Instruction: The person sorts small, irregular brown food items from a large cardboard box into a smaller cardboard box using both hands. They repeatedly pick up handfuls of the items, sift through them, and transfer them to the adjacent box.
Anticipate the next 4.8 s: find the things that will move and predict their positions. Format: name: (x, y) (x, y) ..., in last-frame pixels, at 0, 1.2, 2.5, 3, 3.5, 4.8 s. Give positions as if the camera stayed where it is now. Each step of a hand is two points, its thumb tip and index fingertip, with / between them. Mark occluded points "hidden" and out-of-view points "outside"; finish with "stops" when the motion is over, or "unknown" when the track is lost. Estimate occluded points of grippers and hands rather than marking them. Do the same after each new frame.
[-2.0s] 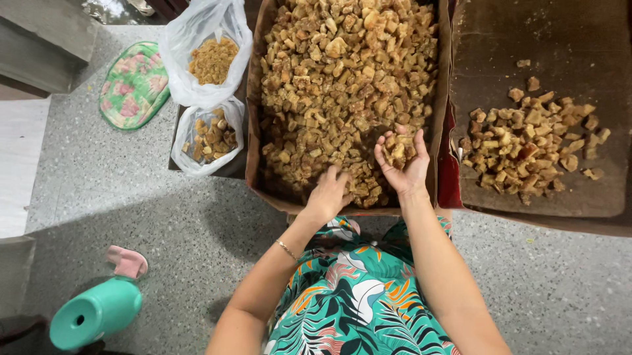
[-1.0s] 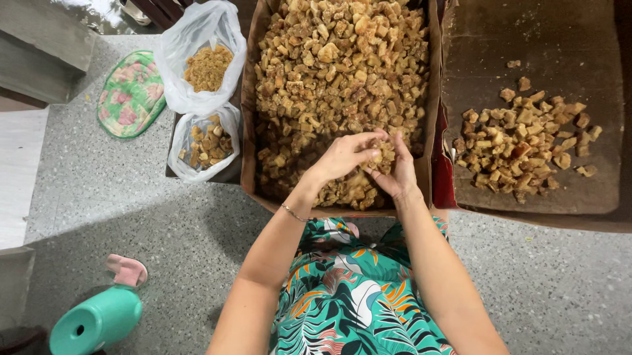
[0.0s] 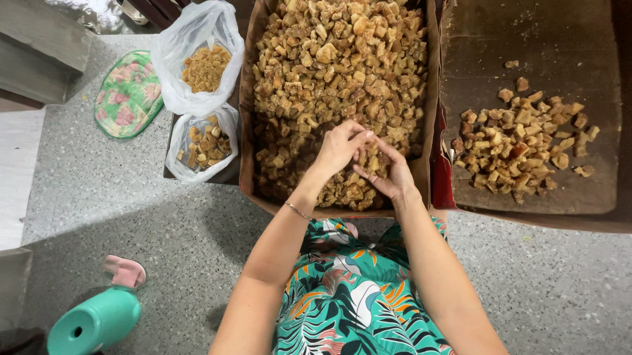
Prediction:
handful of brown food chunks: (373, 159) (376, 159) (529, 144) hidden hidden hidden
handful of brown food chunks: hidden hidden hidden (346, 160) (352, 151) (367, 158)
left hand: (367, 134)/(365, 134) (330, 135)/(342, 133) (361, 208)/(364, 174) (341, 163)/(351, 135) (357, 154)/(358, 134) (360, 145)/(360, 145)
right hand: (382, 142)/(368, 135) (391, 135)/(372, 135) (593, 116)/(612, 114) (381, 137)/(368, 138) (368, 148)/(356, 143) (373, 148)/(364, 150)

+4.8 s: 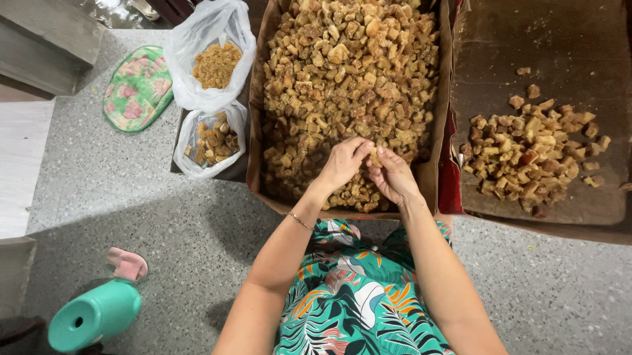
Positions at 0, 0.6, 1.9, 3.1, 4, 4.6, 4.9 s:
handful of brown food chunks: (375, 159) (373, 161) (373, 153) (381, 162) (383, 166) (547, 136) hidden
left hand: (369, 145)/(368, 145) (367, 146)/(379, 138) (359, 144)/(369, 147) (358, 143)/(364, 131) (368, 149)/(364, 144) (363, 180)/(363, 153) (388, 202)/(379, 164)
right hand: (381, 149)/(372, 151) (398, 140)/(377, 147) (383, 146)/(373, 143) (390, 143)/(377, 143) (400, 140)/(377, 142) (583, 119)/(578, 117) (529, 103)/(538, 103)

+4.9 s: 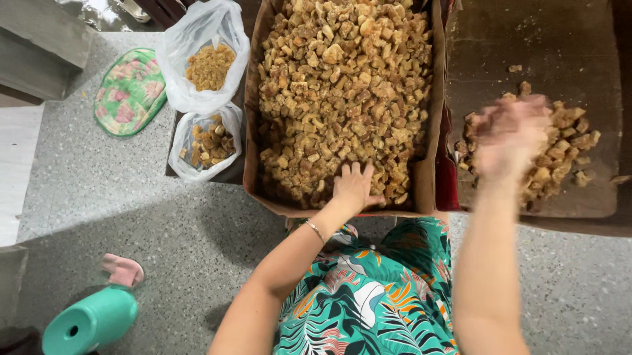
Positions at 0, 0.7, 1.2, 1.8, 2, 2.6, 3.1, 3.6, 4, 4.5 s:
handful of brown food chunks: hidden (363, 154) (389, 159) (387, 156) (386, 155) (380, 155) (391, 157) (391, 157) (387, 155) (393, 153)
left hand: (383, 203)/(372, 165) (365, 168)/(379, 139) (374, 144)/(376, 117) (388, 167)/(392, 154) (376, 147)/(382, 138) (368, 145)/(376, 133) (380, 160)/(393, 134) (352, 137)/(359, 118) (360, 115)/(364, 99) (346, 162)/(339, 132)
right hand: (517, 102)/(526, 101) (408, 135)/(391, 131) (410, 136)/(380, 128) (418, 134)/(375, 127) (416, 133)/(378, 127) (393, 140)/(380, 137) (421, 137)/(383, 131) (418, 132)/(387, 129) (406, 135)/(387, 131) (413, 136)/(396, 132)

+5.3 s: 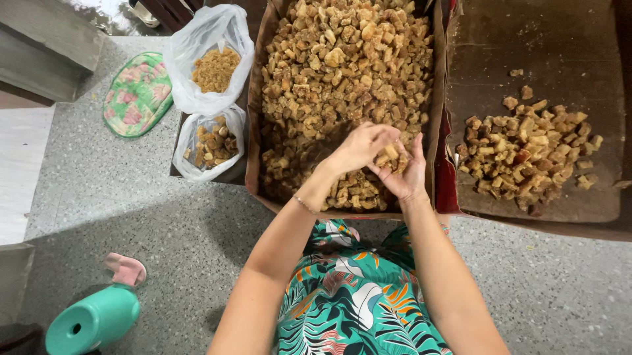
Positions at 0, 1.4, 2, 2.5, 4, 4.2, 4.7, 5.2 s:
handful of brown food chunks: (393, 157) (396, 156) (555, 135) hidden hidden hidden hidden hidden
handful of brown food chunks: hidden hidden hidden hidden (381, 160) (375, 160) (373, 166) (368, 165)
left hand: (393, 134)/(400, 133) (322, 136)/(309, 117) (335, 157)/(302, 127) (343, 179)/(319, 141) (364, 151)/(368, 145) (359, 146)/(365, 147) (365, 150)/(367, 149) (359, 152)/(365, 154)
right hand: (422, 135)/(385, 129) (412, 136)/(396, 133) (600, 112)/(608, 119) (496, 123)/(516, 120) (400, 139)/(374, 132) (387, 145)/(373, 139) (377, 149)/(371, 150) (371, 150)/(369, 154)

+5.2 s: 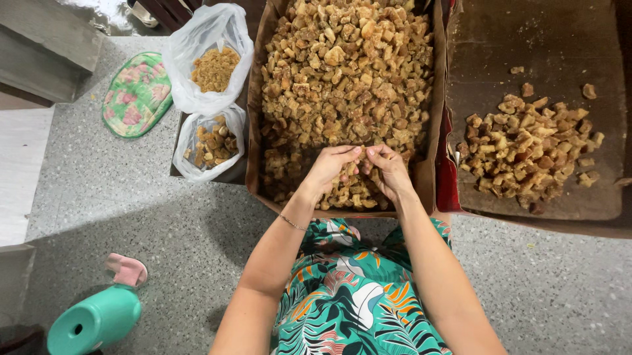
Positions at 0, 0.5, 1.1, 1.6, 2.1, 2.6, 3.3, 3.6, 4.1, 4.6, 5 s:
handful of brown food chunks: (367, 163) (368, 162) (386, 155) (388, 161) (385, 158) (383, 156) (387, 158) (386, 154) (494, 134) hidden hidden
left hand: (358, 150)/(364, 152) (361, 150)/(362, 142) (359, 144)/(358, 131) (377, 135)/(383, 126) (337, 118)/(346, 119) (340, 126)/(354, 118) (381, 125)/(386, 114) (367, 131)/(375, 118) (318, 166)/(312, 149) (358, 174)/(356, 149) (344, 179)/(345, 162)
right hand: (371, 148)/(368, 152) (368, 151)/(362, 146) (402, 140)/(384, 130) (416, 137)/(383, 129) (410, 140)/(385, 129) (407, 138)/(384, 127) (408, 141)/(383, 129) (409, 141)/(387, 127) (546, 119)/(500, 115) (575, 110)/(568, 113) (412, 135)/(397, 134)

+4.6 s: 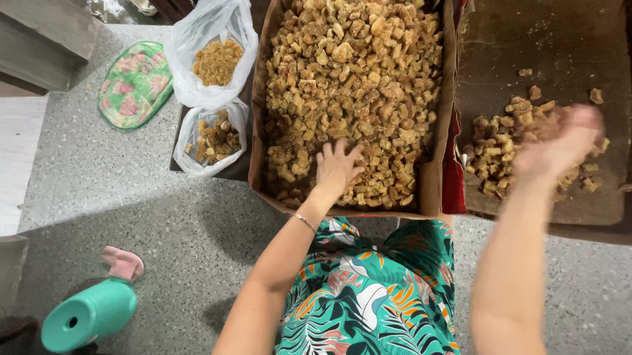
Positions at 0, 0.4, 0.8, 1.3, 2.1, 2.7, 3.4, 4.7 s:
handful of brown food chunks: hidden hidden (348, 148) (389, 154) (386, 157) (387, 157) (380, 161) (398, 153)
left hand: (363, 171)/(361, 145) (348, 175)/(350, 158) (352, 146)/(349, 138) (371, 138)/(376, 124) (353, 124)/(365, 119) (355, 124)/(371, 127) (369, 143)/(368, 138) (307, 169)/(307, 146)
right hand: (588, 110)/(580, 113) (419, 132)/(404, 131) (418, 133)/(400, 129) (416, 131)/(389, 125) (396, 138)/(382, 140) (396, 141)/(388, 141) (378, 147)/(374, 143) (420, 136)/(400, 132)

